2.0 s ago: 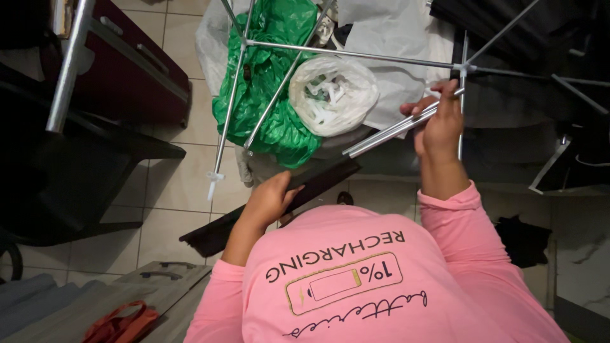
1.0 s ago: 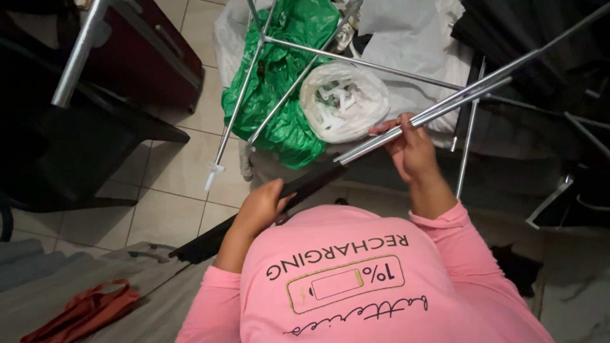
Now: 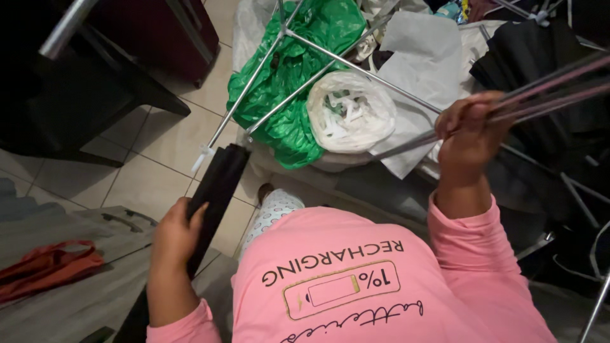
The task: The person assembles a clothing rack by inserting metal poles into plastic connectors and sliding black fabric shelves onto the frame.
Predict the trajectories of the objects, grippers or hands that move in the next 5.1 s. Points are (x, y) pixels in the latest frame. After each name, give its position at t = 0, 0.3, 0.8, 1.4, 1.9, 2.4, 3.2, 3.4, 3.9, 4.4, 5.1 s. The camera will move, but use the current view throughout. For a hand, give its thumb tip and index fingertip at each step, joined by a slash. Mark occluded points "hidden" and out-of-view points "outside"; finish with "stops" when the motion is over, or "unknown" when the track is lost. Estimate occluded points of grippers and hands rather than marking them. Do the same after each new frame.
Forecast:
black fabric shelf: (198, 238) (204, 220) (162, 186) (160, 168) (210, 131) (303, 81) (399, 47) (385, 33) (390, 67) (402, 66) (421, 31)
pair of metal poles: (496, 110) (375, 91) (346, 126) (357, 128) (371, 129) (391, 103) stops
left hand: (204, 206)/(191, 202) (204, 192)/(190, 186) (169, 160)/(156, 151) (169, 151)/(158, 142) (211, 133)/(204, 111) (336, 128)/(342, 79) (307, 47)/(308, 42) (269, 31)/(275, 27) (279, 50)/(285, 41) (323, 92)/(319, 87) (291, 81)/(289, 78)
right hand: (483, 105)/(477, 101) (377, 104)/(380, 95) (332, 125)/(334, 123) (359, 137)/(346, 120) (345, 135)/(350, 112) (361, 106)/(357, 108) (440, 106)/(451, 103) (443, 98)/(452, 90) (528, 28)/(536, 21) (348, 127)/(357, 80) (450, 82)/(507, 42)

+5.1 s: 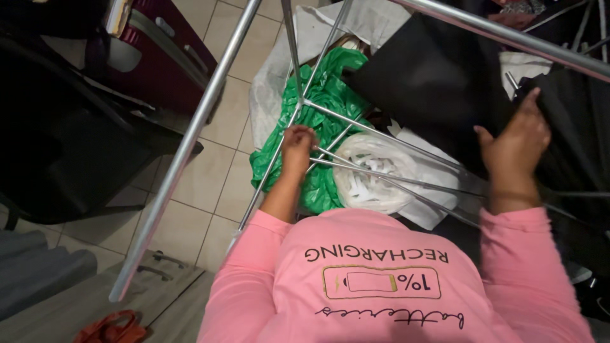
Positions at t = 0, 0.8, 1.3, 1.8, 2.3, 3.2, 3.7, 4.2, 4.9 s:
black fabric shelf: (443, 86) (488, 78) (488, 78) (488, 78) (488, 78) (502, 93) (403, 111) (384, 127) (400, 109)
metal crossbar pole: (405, 146) (428, 138) (432, 134) (429, 137) (432, 145) (425, 153) stops
metal clothing rack frame: (302, 102) (318, 95) (317, 94) (314, 95) (320, 99) (313, 110) (328, 113) stops
left hand: (310, 132)/(306, 127) (323, 87)/(315, 103) (319, 82)/(312, 96) (318, 82)/(311, 96) (325, 99)/(305, 97) (322, 120)/(317, 115) (365, 140)/(361, 120) (314, 137)/(307, 125) (320, 168)/(316, 170)
right hand: (476, 131)/(534, 94) (340, 117)/(350, 116) (338, 112)/(344, 116) (341, 115)/(348, 119) (347, 125)/(350, 122) (443, 93)/(444, 84) (407, 142)/(399, 122) (398, 141)/(399, 121) (501, 84)/(499, 63)

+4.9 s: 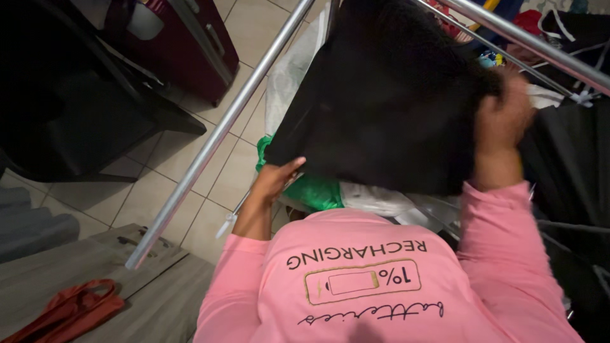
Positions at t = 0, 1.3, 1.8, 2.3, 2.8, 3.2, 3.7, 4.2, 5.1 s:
black fabric shelf: (381, 110) (333, 178) (337, 182) (338, 173) (293, 154) (307, 172) (323, 183) (319, 174) (300, 177)
left hand: (301, 161)/(298, 162) (283, 111)/(294, 116) (302, 131)/(299, 125) (315, 130)/(308, 125) (218, 103)/(215, 92) (274, 135)/(283, 118) (346, 155)/(347, 149) (345, 136)/(344, 130) (339, 136)/(337, 131)
right hand: (491, 98)/(492, 75) (336, 214)/(325, 195) (366, 137)/(363, 128) (356, 136)/(358, 128) (363, 145)/(359, 132) (374, 167)/(373, 144) (386, 174)/(390, 160) (384, 165)/(382, 155) (383, 153)/(386, 143)

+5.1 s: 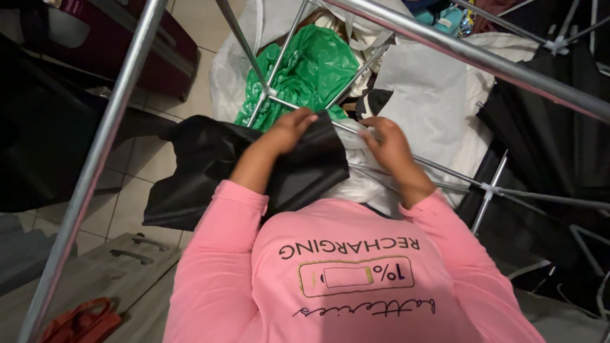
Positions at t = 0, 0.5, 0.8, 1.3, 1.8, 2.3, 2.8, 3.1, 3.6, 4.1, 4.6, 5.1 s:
black fabric shelf: (272, 171) (263, 171) (259, 170) (253, 165) (255, 165) (264, 161) (231, 142) (239, 139) (247, 143) (274, 158) (339, 152) (346, 153)
metal crossbar pole: (378, 143) (385, 141) (386, 139) (386, 139) (387, 140) (392, 144) (387, 141) (387, 139) (381, 143) (381, 141) (381, 136) (381, 136)
left hand: (315, 121)/(312, 115) (268, 110)/(268, 108) (259, 104)/(261, 106) (261, 106)/(263, 108) (262, 103)/(263, 106) (276, 97)/(272, 100) (344, 120)/(339, 120) (339, 112)/(334, 107) (348, 122)/(339, 126) (297, 109)/(288, 98) (235, 105)/(231, 104) (253, 111)/(261, 76)
right hand: (362, 133)/(364, 122) (346, 131)/(350, 123) (347, 130)/(350, 123) (346, 128)/(348, 122) (345, 129)/(347, 123) (346, 129)/(347, 123) (347, 132)/(353, 117) (351, 132)/(348, 114) (364, 137)/(350, 113) (390, 148)/(383, 134) (463, 184)/(454, 161) (474, 181)/(474, 165)

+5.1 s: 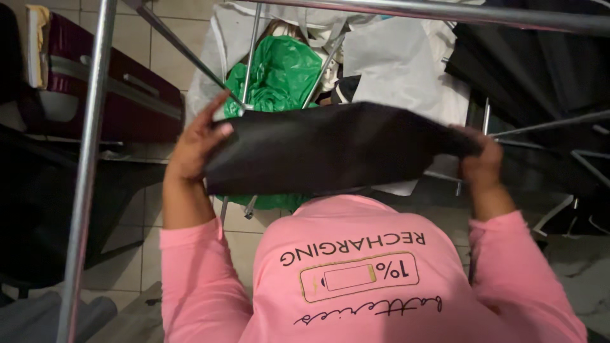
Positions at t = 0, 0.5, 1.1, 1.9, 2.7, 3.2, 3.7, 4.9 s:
black fabric shelf: (334, 148) (375, 85) (387, 78) (378, 84) (380, 87) (383, 95) stops
metal crossbar pole: (368, 125) (368, 125) (368, 125) (378, 127) stops
metal clothing rack frame: (244, 107) (244, 107) (244, 107) (244, 107) (261, 104) (259, 106) (253, 104) (251, 105)
left hand: (234, 131)/(233, 99) (311, 44)/(291, 23) (285, 125)/(283, 124) (293, 115)/(294, 117) (263, 113)/(254, 106) (262, 101)/(258, 99) (255, 102)/(252, 102) (253, 101)/(251, 102)
right hand: (466, 142)/(460, 127) (457, 84)/(472, 69) (514, 42)/(518, 23) (389, 86)/(381, 57) (342, 120)/(335, 104) (338, 124)/(311, 110) (336, 120)/(311, 106) (333, 123)/(308, 109)

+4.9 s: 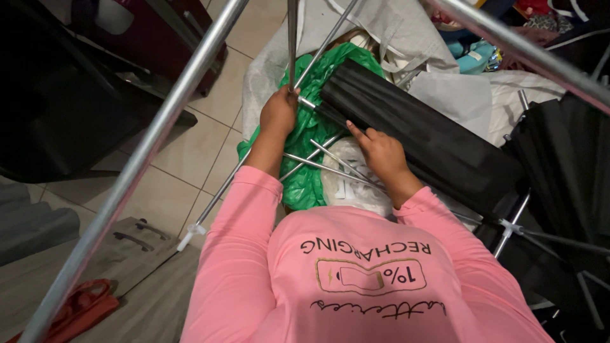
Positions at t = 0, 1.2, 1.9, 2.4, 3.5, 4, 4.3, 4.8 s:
black fabric shelf: (419, 135) (416, 140) (406, 147) (412, 145) (409, 151) stops
metal crossbar pole: (402, 162) (402, 164) (401, 168) (405, 172) (395, 173) (391, 177) (400, 174) (416, 196)
metal clothing rack frame: (293, 93) (292, 95) (293, 98) (294, 105) (290, 111) (284, 115) (294, 116) (308, 118)
left hand: (297, 91)/(293, 91) (297, 91)/(293, 91) (298, 93)/(293, 96) (300, 101)/(293, 99) (287, 100)/(275, 110) (283, 104)/(271, 114) (296, 114)/(282, 117) (334, 123)/(317, 109)
right hand: (364, 145)/(348, 123) (353, 143)/(345, 124) (345, 139)/(358, 141) (362, 150)/(369, 140) (511, 222)/(516, 226) (513, 215)/(512, 223) (501, 216)/(506, 217) (513, 240)/(508, 227)

